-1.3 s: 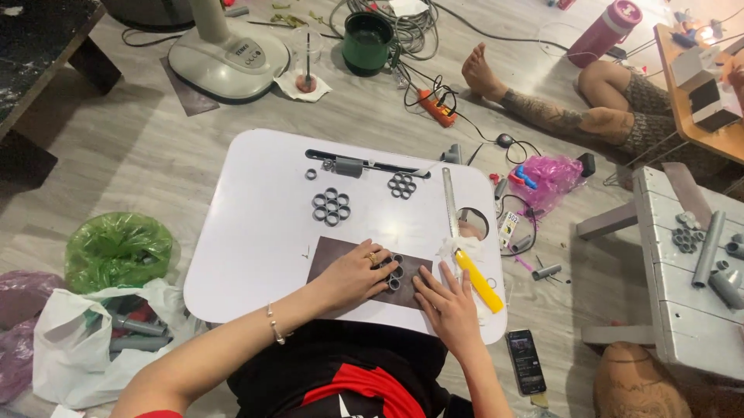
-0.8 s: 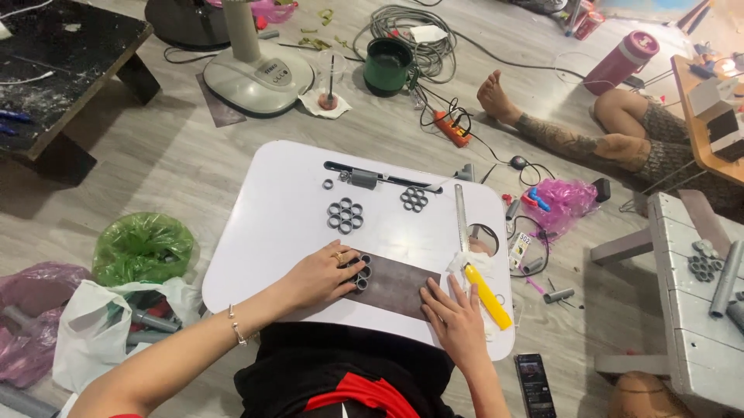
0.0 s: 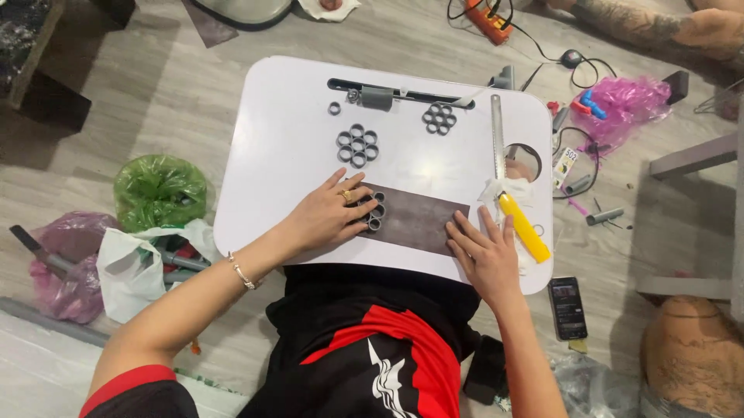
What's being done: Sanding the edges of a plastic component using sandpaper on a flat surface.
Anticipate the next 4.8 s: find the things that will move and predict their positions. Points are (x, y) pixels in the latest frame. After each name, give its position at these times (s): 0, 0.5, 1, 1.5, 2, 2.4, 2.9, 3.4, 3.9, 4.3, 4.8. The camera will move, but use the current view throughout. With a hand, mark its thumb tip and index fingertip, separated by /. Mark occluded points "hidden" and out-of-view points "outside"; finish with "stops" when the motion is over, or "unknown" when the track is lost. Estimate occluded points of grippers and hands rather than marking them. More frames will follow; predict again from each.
gray plastic ring cluster with mixed ring sizes: (367, 210) (415, 215) (405, 213) (365, 204) (418, 215) (366, 205) (402, 199) (379, 205) (407, 213) (433, 217) (435, 216)
dark brown sandpaper sheet: (403, 217) (403, 217) (403, 217) (403, 217) (403, 217) (403, 217) (403, 217) (349, 192) (376, 206) (399, 211) (407, 211)
left hand: (369, 226)/(377, 204) (418, 233)/(428, 211) (411, 228)/(421, 206) (370, 221)/(377, 200) (422, 230)/(431, 213) (370, 221)/(378, 202) (394, 220)/(395, 157) (355, 223)/(358, 169) (361, 219)/(360, 189) (359, 225)/(357, 186) (366, 241)/(369, 207)
right hand: (454, 243)/(446, 225) (454, 239)/(448, 222) (453, 238)/(448, 221) (454, 237)/(449, 222) (452, 239)/(448, 223) (454, 239)/(449, 221) (392, 239)/(419, 183) (385, 225)/(386, 188) (407, 228)/(410, 199) (454, 230)/(460, 208) (424, 225)/(426, 211)

